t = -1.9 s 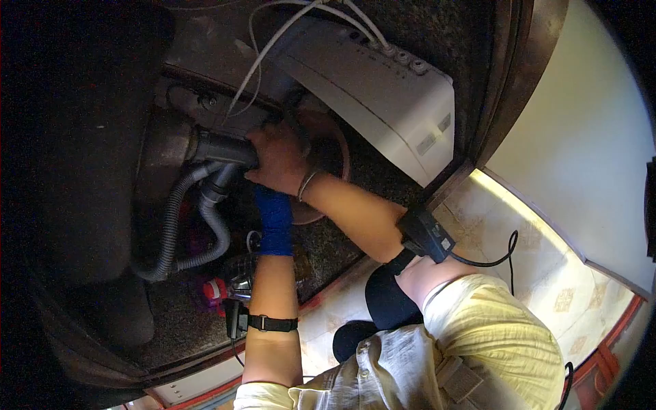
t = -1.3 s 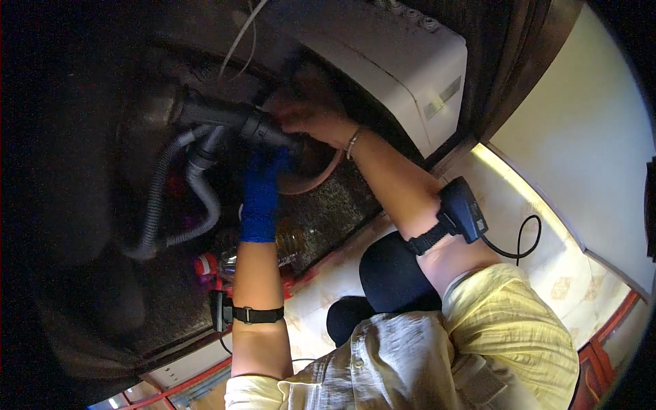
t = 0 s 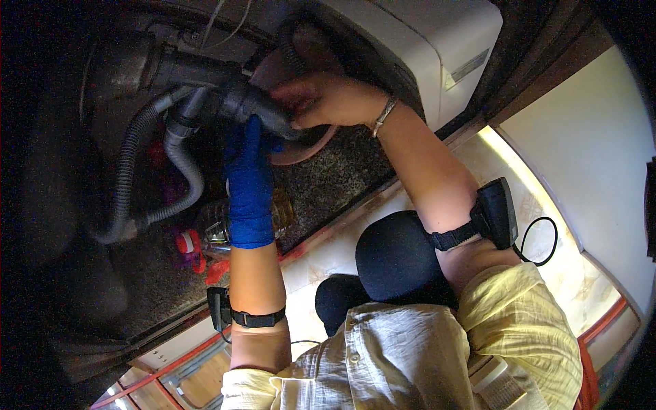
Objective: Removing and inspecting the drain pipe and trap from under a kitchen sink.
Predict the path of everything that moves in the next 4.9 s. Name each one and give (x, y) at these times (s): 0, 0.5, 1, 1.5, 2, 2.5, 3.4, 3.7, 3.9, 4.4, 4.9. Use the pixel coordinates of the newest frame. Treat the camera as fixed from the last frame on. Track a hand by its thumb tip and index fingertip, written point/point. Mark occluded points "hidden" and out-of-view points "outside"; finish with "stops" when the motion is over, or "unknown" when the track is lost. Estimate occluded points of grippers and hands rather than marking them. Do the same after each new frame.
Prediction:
gray drain trap with corrugated hose: (269, 113) (271, 132) (252, 152) (232, 164) (235, 172) (244, 148) (271, 131) (250, 144) (248, 147) (262, 154) (240, 173)
left hand: (259, 127)/(258, 115) (247, 151)/(249, 127) (185, 200)/(206, 147) (176, 216)/(195, 165) (194, 205)/(220, 165) (193, 183)/(219, 144) (210, 158)/(224, 132) (166, 189)/(173, 154) (148, 196)/(158, 151) (148, 195)/(166, 143) (158, 165)/(180, 125)
right hand: (290, 132)/(263, 106) (281, 117)/(284, 93) (283, 165)/(259, 122) (263, 177)/(229, 125) (272, 178)/(244, 167) (277, 152)/(269, 135) (306, 84)/(302, 77) (296, 60)/(288, 57) (307, 82)/(304, 79) (335, 114)/(330, 116) (289, 190)/(271, 141)

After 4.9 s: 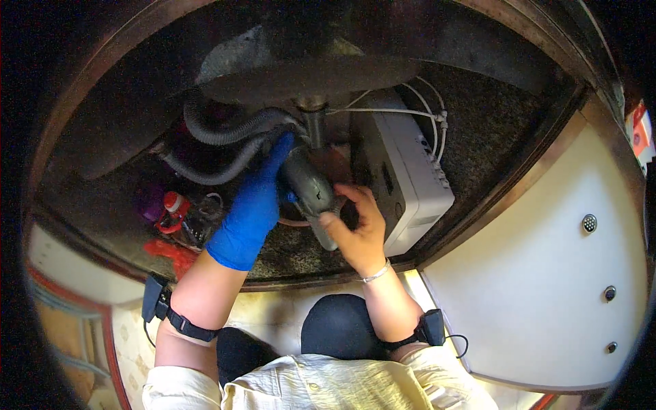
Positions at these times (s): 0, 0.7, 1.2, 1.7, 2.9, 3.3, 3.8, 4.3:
gray drain trap with corrugated hose: (311, 189) (281, 196) (283, 193) (288, 191) (263, 223) (259, 230) (291, 240) (224, 292)
left hand: (282, 141)/(292, 138) (242, 161)/(253, 153) (251, 162)/(268, 156) (261, 162)/(264, 146) (221, 201)/(245, 183) (220, 223)/(235, 196) (268, 244)/(274, 213) (139, 338)/(157, 298)
right hand: (330, 214)/(342, 189) (318, 212)/(317, 208) (299, 217)/(307, 203) (308, 206)/(316, 201) (338, 193)/(326, 196) (337, 202)/(333, 203) (338, 226)/(344, 223) (277, 287)/(274, 279)

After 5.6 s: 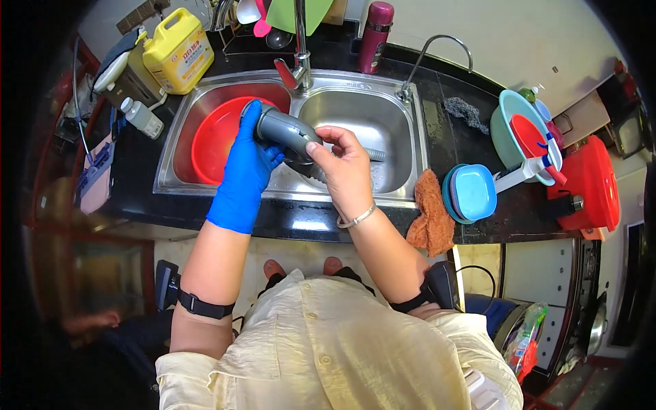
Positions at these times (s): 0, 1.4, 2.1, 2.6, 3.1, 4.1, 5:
gray drain trap with corrugated hose: (292, 136) (305, 139) (320, 141) (327, 136) (333, 126) stops
left hand: (251, 106)/(271, 112) (290, 111)/(295, 111) (323, 114)/(303, 98) (335, 112)/(306, 92) (329, 136)/(307, 101) (341, 154)/(318, 116) (331, 148)/(319, 114)
right hand: (311, 149)/(318, 137) (319, 157)/(324, 149) (331, 163)/(336, 157) (332, 163)/(341, 159) (353, 131)/(356, 129) (343, 138)/(355, 127) (344, 140)/(356, 134)

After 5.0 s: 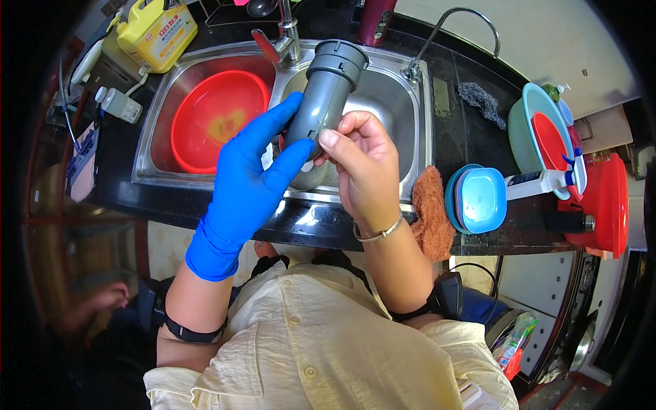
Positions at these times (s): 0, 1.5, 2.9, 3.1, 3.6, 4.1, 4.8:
gray drain trap with corrugated hose: (318, 115) (323, 122) (343, 112) (341, 112) (329, 117) (248, 90) (238, 172)
left hand: (306, 147)/(294, 100) (317, 159)/(305, 104) (310, 181)/(304, 138) (309, 187)/(300, 146) (304, 189)/(293, 146) (158, 164)/(188, 130) (199, 246)/(192, 195)
right hand: (325, 136)/(343, 127) (320, 147)/(346, 145) (317, 186)/(321, 152) (319, 186)/(316, 157) (319, 188)/(310, 160) (344, 155)/(321, 171) (367, 131)/(370, 130)

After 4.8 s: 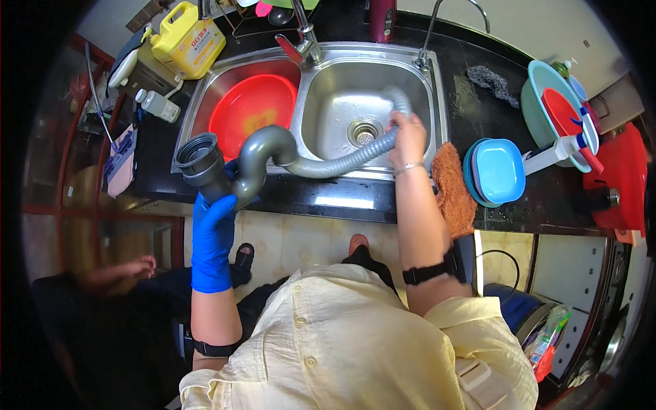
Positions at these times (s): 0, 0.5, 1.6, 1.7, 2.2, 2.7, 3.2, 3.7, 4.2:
gray drain trap with corrugated hose: (272, 146) (253, 196) (176, 267) (172, 271) (171, 287) (215, 278) (300, 212) (322, 180) (312, 180)
left hand: (232, 199)/(230, 161) (224, 251)/(213, 217) (205, 307)/(178, 306) (205, 306)/(178, 308) (195, 317)/(176, 305) (217, 308)/(202, 292) (286, 232)/(278, 217) (308, 203)/(299, 192) (310, 207)/(303, 194)
right hand: (388, 112)/(391, 112) (374, 169)/(382, 152) (186, 276)/(183, 251) (180, 280)/(175, 256) (185, 299)/(177, 283) (262, 290)/(253, 277) (316, 218)/(315, 210) (355, 169)/(360, 157) (357, 150)/(361, 140)

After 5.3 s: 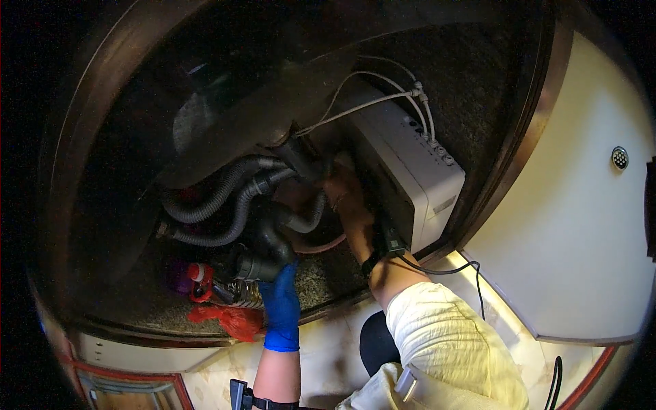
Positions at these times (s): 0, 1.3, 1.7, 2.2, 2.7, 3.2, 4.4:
gray drain trap with corrugated hose: (271, 225) (268, 234) (283, 222) (278, 214) (310, 204) (324, 184) (305, 178)
left hand: (287, 271)/(277, 256) (283, 271)/(279, 257) (302, 261)/(302, 249) (297, 232)/(298, 222) (312, 218)/(312, 206) (317, 287)/(311, 273) (306, 275)/(302, 264)
right hand: (320, 182)/(321, 173) (322, 162)/(327, 153) (316, 181)/(318, 173) (313, 177)/(319, 165) (314, 226)/(312, 187) (325, 199)/(330, 175) (302, 197)/(309, 163)

